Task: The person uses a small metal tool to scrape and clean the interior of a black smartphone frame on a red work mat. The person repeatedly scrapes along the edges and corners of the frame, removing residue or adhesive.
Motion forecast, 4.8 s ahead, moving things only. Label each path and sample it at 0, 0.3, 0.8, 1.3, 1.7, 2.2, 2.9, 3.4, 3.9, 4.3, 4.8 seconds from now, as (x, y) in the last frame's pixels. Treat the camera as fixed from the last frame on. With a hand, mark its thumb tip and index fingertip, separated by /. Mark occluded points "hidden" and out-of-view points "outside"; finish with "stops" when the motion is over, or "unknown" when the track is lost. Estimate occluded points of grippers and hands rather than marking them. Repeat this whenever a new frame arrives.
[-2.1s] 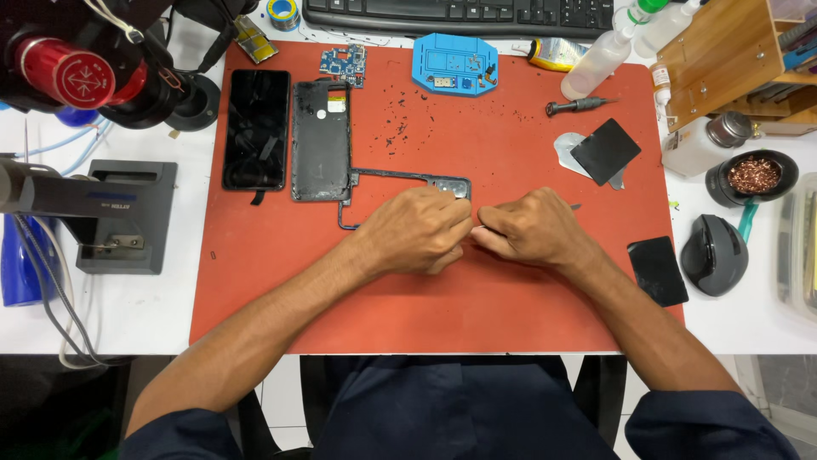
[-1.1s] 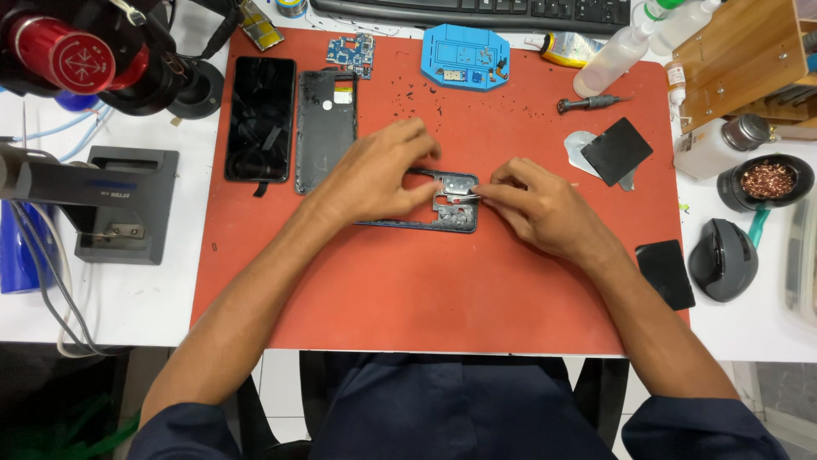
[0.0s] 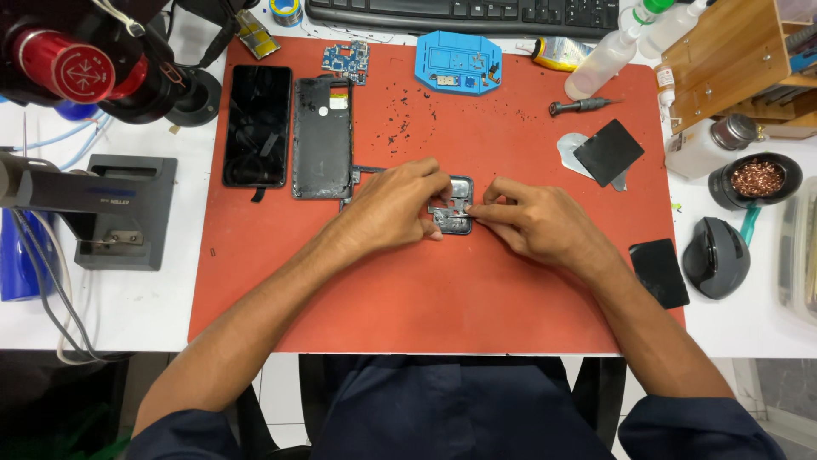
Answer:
black smartphone frame: (408, 202) (409, 202) (409, 201) (409, 201) (409, 201) (408, 201) (408, 201) (408, 201) (408, 202) (408, 201) (421, 213)
metal tweezers: (477, 213) (477, 213) (476, 212) (478, 210) (482, 210) (481, 207) (482, 207) (483, 209) (481, 205) (485, 207) (487, 187)
left hand: (436, 240)/(440, 204) (436, 238)/(431, 211) (438, 236)/(432, 210) (439, 238)/(429, 211) (439, 237)/(428, 211) (438, 238)/(427, 211) (438, 238)/(427, 210) (438, 237)/(428, 210) (438, 237)/(428, 210) (438, 236)/(428, 208) (460, 212)/(433, 191)
right hand: (482, 217)/(473, 215) (483, 216)/(474, 216) (483, 218)/(472, 216) (483, 213)/(472, 204) (485, 211)/(477, 210) (488, 204)/(482, 213) (489, 203)/(495, 211) (482, 206)/(487, 202) (480, 207)/(488, 203) (476, 217)/(481, 205) (490, 188)/(490, 185)

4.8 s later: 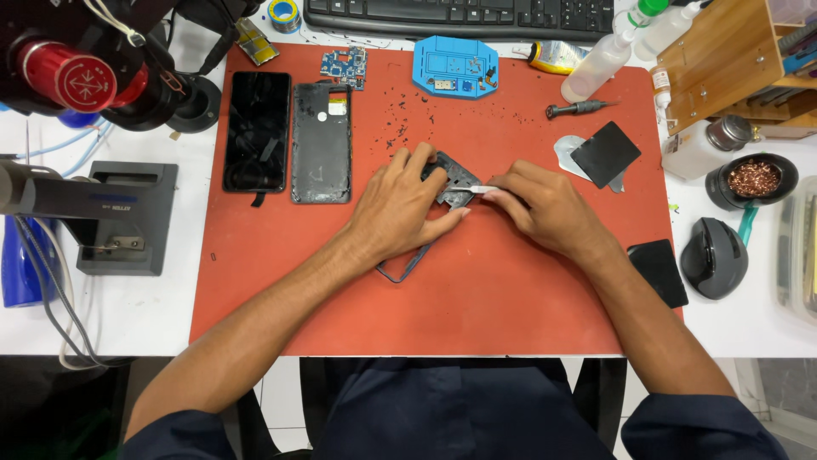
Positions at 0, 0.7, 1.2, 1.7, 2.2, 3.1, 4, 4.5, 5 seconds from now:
black smartphone frame: (420, 216) (420, 223) (418, 223) (418, 223) (420, 224) (424, 233) stops
metal tweezers: (485, 189) (488, 203) (486, 217) (498, 185) (489, 205) stops
left hand: (459, 215)/(431, 194) (456, 209)/(456, 208) (461, 222)/(457, 220) (418, 151)/(408, 161) (435, 214)/(464, 170) (445, 212)/(454, 177) stops
right hand: (488, 191)/(489, 188) (488, 202)/(482, 200) (480, 221)/(505, 225) (490, 187)/(489, 185) (483, 208)/(486, 205) (479, 206)/(481, 204) (478, 204)/(480, 199) (484, 204)/(490, 205) (480, 202)/(479, 194)

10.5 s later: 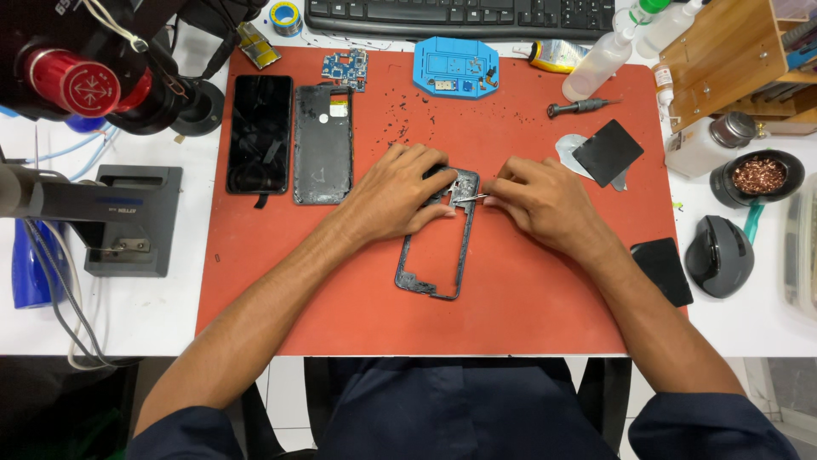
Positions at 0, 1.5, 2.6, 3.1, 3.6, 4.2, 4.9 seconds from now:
black smartphone frame: (438, 231) (439, 234) (441, 234) (443, 233) (443, 234) (452, 244) (452, 244)
metal tweezers: (489, 197) (493, 204) (493, 200) (491, 194) (500, 181) (487, 200) (490, 210)
left hand: (454, 212)/(456, 177) (454, 214)/(458, 180) (454, 212)/(455, 178) (453, 210)/(452, 178) (456, 214)/(455, 178) (461, 203)/(462, 198) (465, 211)/(463, 208)
right hand: (486, 196)/(491, 192) (484, 212)/(489, 199) (491, 207)/(495, 193) (489, 190)/(489, 190) (489, 188)/(485, 172) (480, 204)/(481, 203) (482, 214)/(510, 221)

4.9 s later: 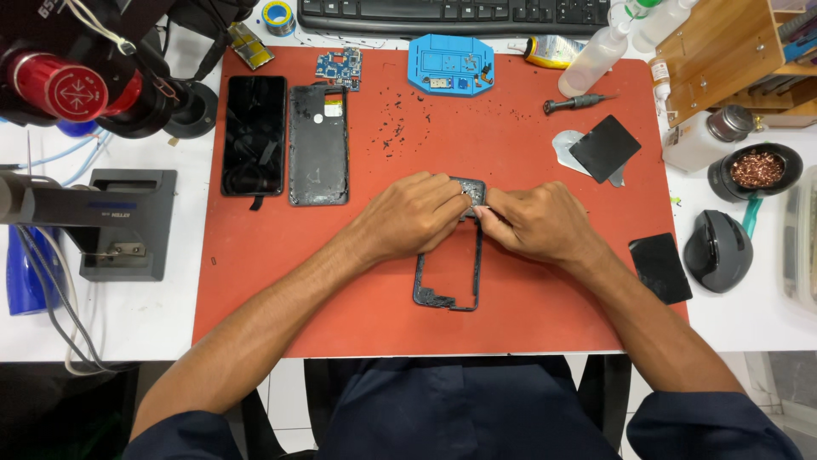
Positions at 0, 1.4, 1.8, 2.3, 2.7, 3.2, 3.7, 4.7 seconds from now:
metal tweezers: (488, 208) (498, 206) (498, 176) (492, 199) (496, 213) stops
left hand: (463, 209)/(461, 207) (459, 205)/(447, 208) (407, 133)/(394, 146) (451, 222)/(458, 174) (458, 229)/(463, 195) (455, 226)/(463, 204) stops
right hand: (479, 212)/(508, 219) (475, 204)/(515, 214) (490, 177)/(487, 176) (491, 202)/(491, 195) (494, 215)/(502, 214) (494, 218)/(499, 216) (496, 219)/(501, 216) (489, 221)/(498, 221)

